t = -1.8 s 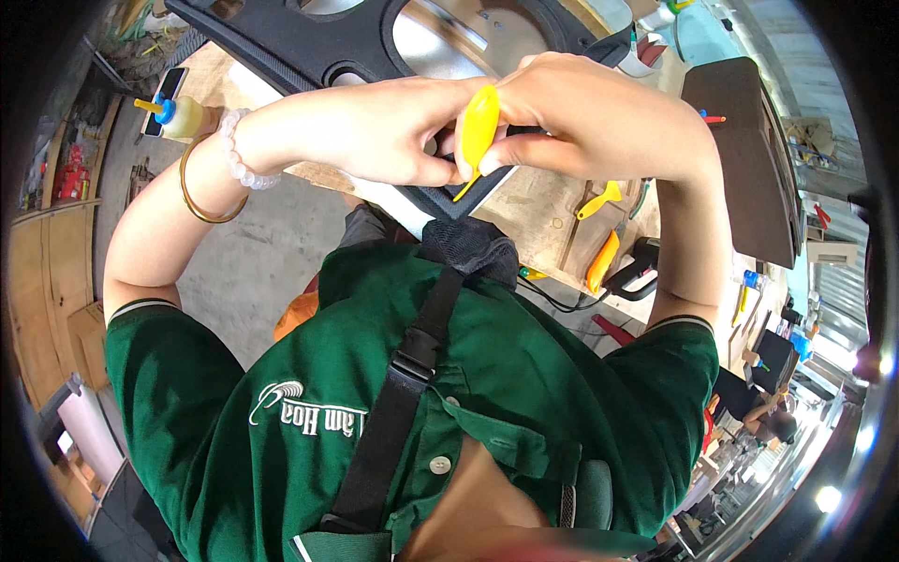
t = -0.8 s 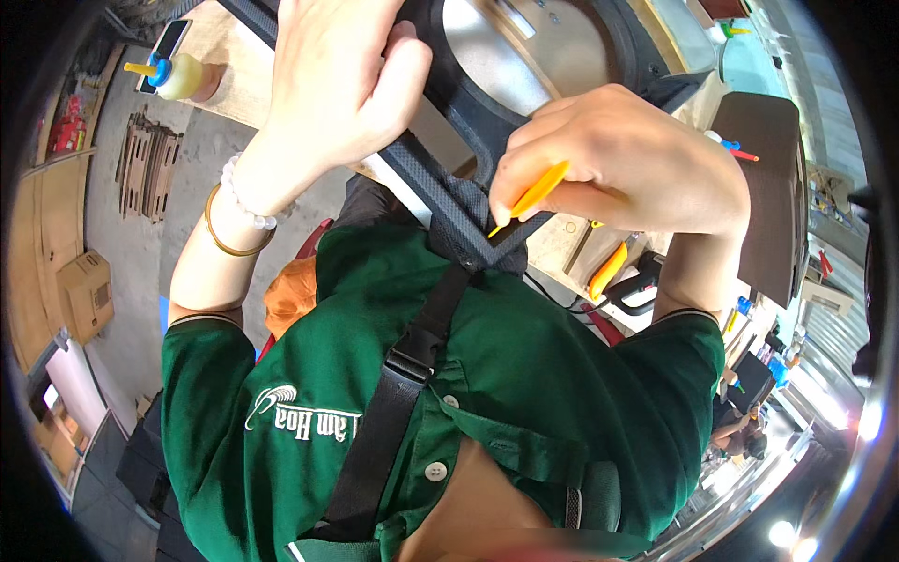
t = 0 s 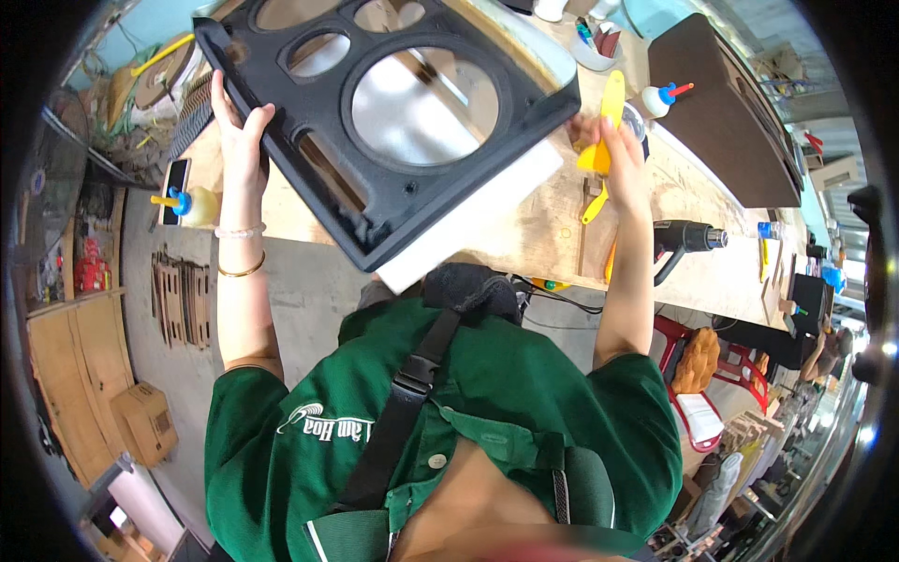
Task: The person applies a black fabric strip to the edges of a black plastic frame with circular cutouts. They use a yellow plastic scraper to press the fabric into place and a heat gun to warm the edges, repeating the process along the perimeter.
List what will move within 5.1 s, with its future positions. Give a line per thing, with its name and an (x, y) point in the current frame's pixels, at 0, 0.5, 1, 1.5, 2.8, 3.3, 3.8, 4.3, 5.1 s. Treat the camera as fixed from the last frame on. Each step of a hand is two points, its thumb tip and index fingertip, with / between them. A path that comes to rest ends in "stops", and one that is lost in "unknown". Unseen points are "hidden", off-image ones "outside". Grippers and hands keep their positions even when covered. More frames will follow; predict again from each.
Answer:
black speaker frame with circular cutouts: (379, 98) (383, 76) (370, 78) (404, 55) (381, 54) (379, 66) (369, 65) (363, 61) (363, 62)
yellow plastic scraper: (605, 124) (533, 250) (569, 190) (501, 96) (490, 138) outside (500, 84) (605, 48) outside
left hand: (270, 103)/(223, 70) (281, 43)/outside (483, 139)/(426, 151) (437, 142)/(393, 149) (408, 187)/(403, 164) (388, 253)/(363, 191) (393, 248)/(361, 194) (401, 246)/(353, 212) (398, 252)/(353, 217)
right hand: (607, 115)/(591, 137) (528, 254)/(522, 277) (531, 195)/(532, 190) (465, 105)/(464, 113) (449, 154)/(451, 161) outside (454, 107)/(500, 136) (554, 33)/(570, 14) (507, 4)/outside

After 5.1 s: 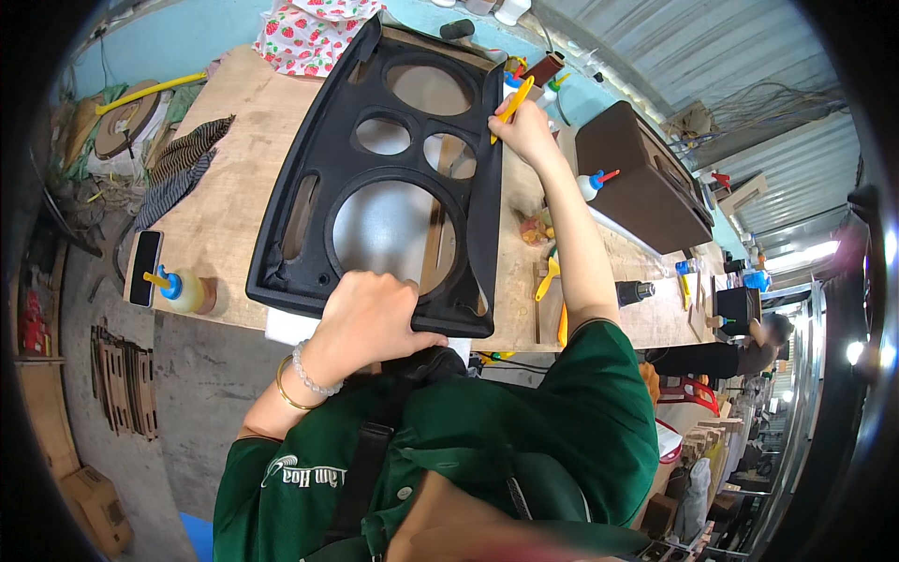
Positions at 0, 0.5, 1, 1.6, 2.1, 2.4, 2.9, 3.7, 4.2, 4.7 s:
black speaker frame with circular cutouts: (400, 176) (401, 176) (393, 178) (386, 179) (392, 182) (404, 181) (385, 177) (390, 181) (383, 182) (376, 187)
yellow plastic scraper: (511, 108) (521, 245) (488, 56) (466, 165) (464, 103) (546, 219) (490, 292) (453, 333) (463, 324) (468, 284)
left hand: (436, 342)/(390, 314) (441, 344)/(389, 314) (438, 345)/(396, 313) (442, 345)/(402, 313) (438, 345)/(399, 312) (419, 348)/(397, 302) (373, 287)/(379, 266) (397, 287)/(383, 280) (395, 293)/(389, 284) (390, 281)/(382, 273)
right hand: (491, 122)/(501, 116) (485, 245)/(497, 238) (491, 82)/(497, 74) (473, 191)/(490, 193) (472, 122)/(488, 126) (524, 203)/(515, 226) (462, 280)/(461, 257) (440, 313)/(439, 291) (457, 319)/(443, 301) (404, 307)/(452, 245)

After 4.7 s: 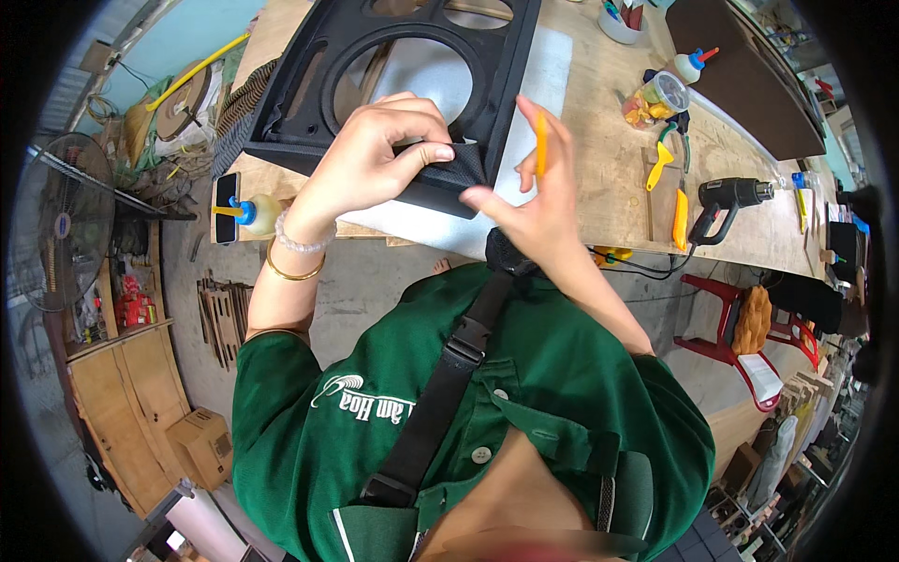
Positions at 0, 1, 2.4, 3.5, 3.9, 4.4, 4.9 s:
black speaker frame with circular cutouts: (414, 56) (413, 51) (427, 59) (413, 63) (427, 63) (420, 76) (426, 75)
yellow plastic scraper: (541, 145) (517, 117) (653, 213) stops
black heat gun: (729, 200) (729, 200) (729, 200) (774, 180) (836, 156) (700, 157) (691, 167)
left hand: (450, 153)/(441, 146) (474, 207)/(448, 131) (395, 149)/(395, 146) (237, 148)/(230, 131) (240, 148)/(259, 124) (241, 145)/(263, 119) (245, 145)/(265, 114)
right hand: (474, 185)/(522, 108) (545, 124)/(501, 97) (670, 124)/(680, 105) (755, 196)/(760, 199) (830, 147)/(845, 151) (761, 105)/(783, 100) (755, 123)/(781, 117)

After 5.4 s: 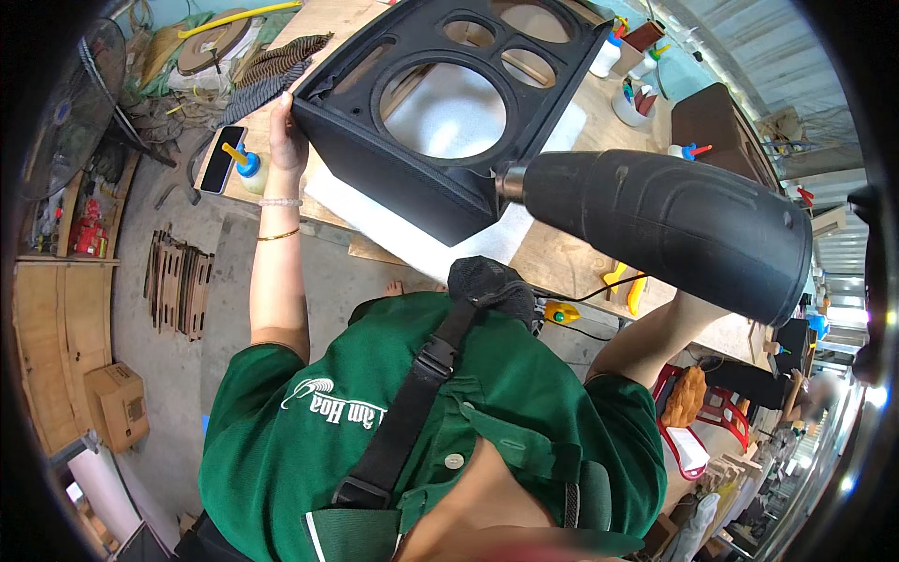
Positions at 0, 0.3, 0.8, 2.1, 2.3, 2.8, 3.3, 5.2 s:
black speaker frame with circular cutouts: (457, 98) (456, 98) (457, 97) (443, 81) (448, 78) (434, 84) (491, 96) (489, 97)
black heat gun: (663, 225) (660, 231) (663, 235) (685, 276) (690, 269) stops
left hand: (281, 95)/(309, 78) (278, 94)/(306, 77) (282, 94)/(309, 75) (240, 103)/(272, 93) (241, 101)/(260, 112) (228, 111)/(256, 104) (374, 102)/(390, 99) (464, 183)/(447, 171)
right hand: (720, 210)/(745, 209) (718, 207)/(744, 206) (712, 208)/(740, 207) (652, 283)/(649, 283) (658, 283)/(653, 283) (656, 291)/(650, 294) (710, 271)/(721, 273) (528, 220)/(546, 198)

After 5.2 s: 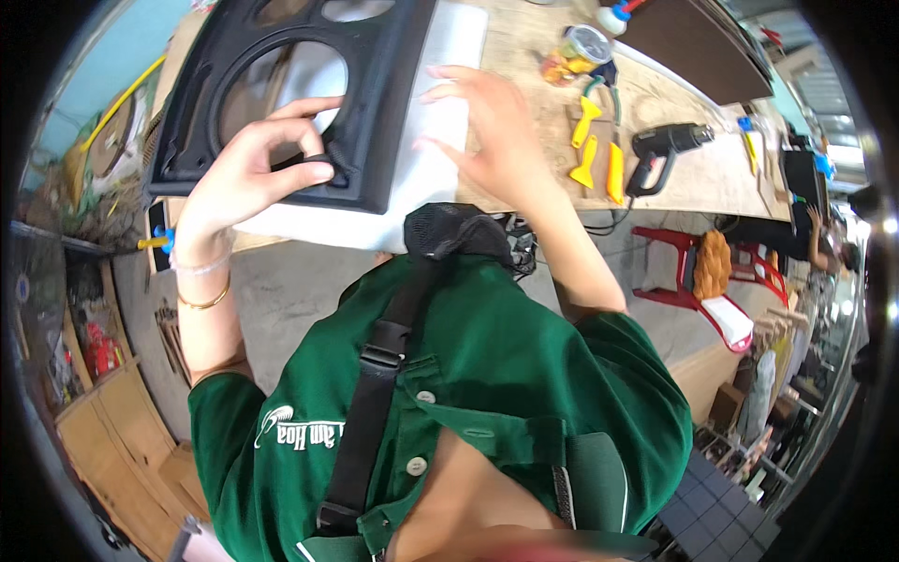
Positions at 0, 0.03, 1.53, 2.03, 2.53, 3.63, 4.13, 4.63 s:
black speaker frame with circular cutouts: (316, 63) (319, 59) (293, 83) (308, 79) (291, 84) stops
yellow plastic scraper: (584, 163) (584, 163) (350, 143) (240, 141) (426, 1) (402, 93) (347, 113) (335, 130)
left hand: (325, 172)/(305, 169) (325, 167)/(305, 166) (338, 166)/(332, 154) (192, 68)/(202, 51) (339, 165)/(334, 150) (350, 150)/(318, 149) (346, 151)/(333, 138) (322, 133)/(326, 114)
right hand: (432, 164)/(442, 131) (470, 133)/(485, 105) (352, 164)/(334, 155) (244, 162)/(266, 151) (442, 8)/outside (395, 128)/(380, 117) (374, 128)/(346, 145) (366, 143)/(356, 152)

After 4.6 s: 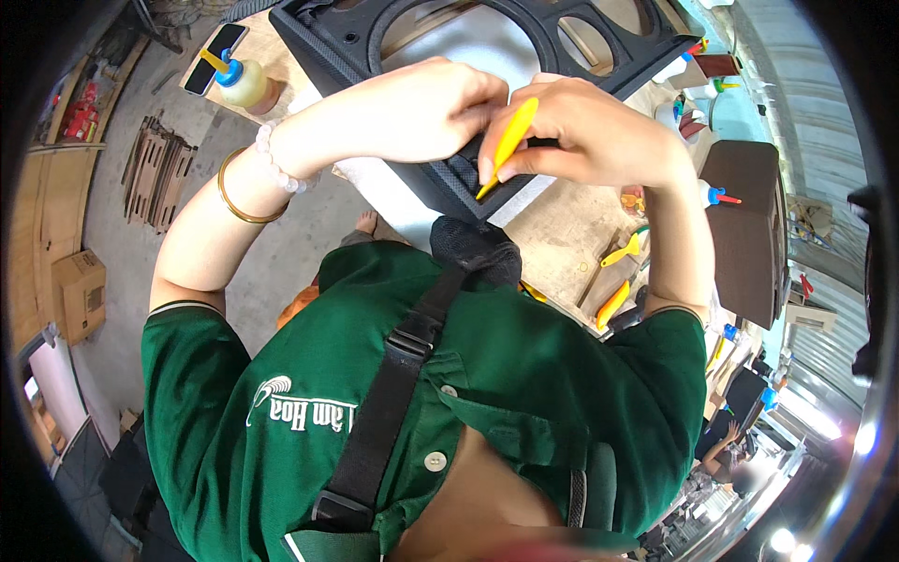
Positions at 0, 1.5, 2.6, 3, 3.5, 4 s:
black speaker frame with circular cutouts: (485, 56) (501, 66) (502, 32) (517, 27) (553, 39) (562, 65)
yellow plastic scraper: (508, 143) (428, 62) (660, 48) (646, 65) (610, 128) (492, 151)
left hand: (482, 125)/(493, 109) (356, 25)/outside (490, 205)/(539, 149) (400, 122)/(445, 66) outside outside
right hand: (512, 171)/(498, 169) (435, 115)/(459, 105) (667, 75)/(665, 44) (662, 93)/(660, 64) (627, 156)/(633, 126) (526, 183)/(541, 140)

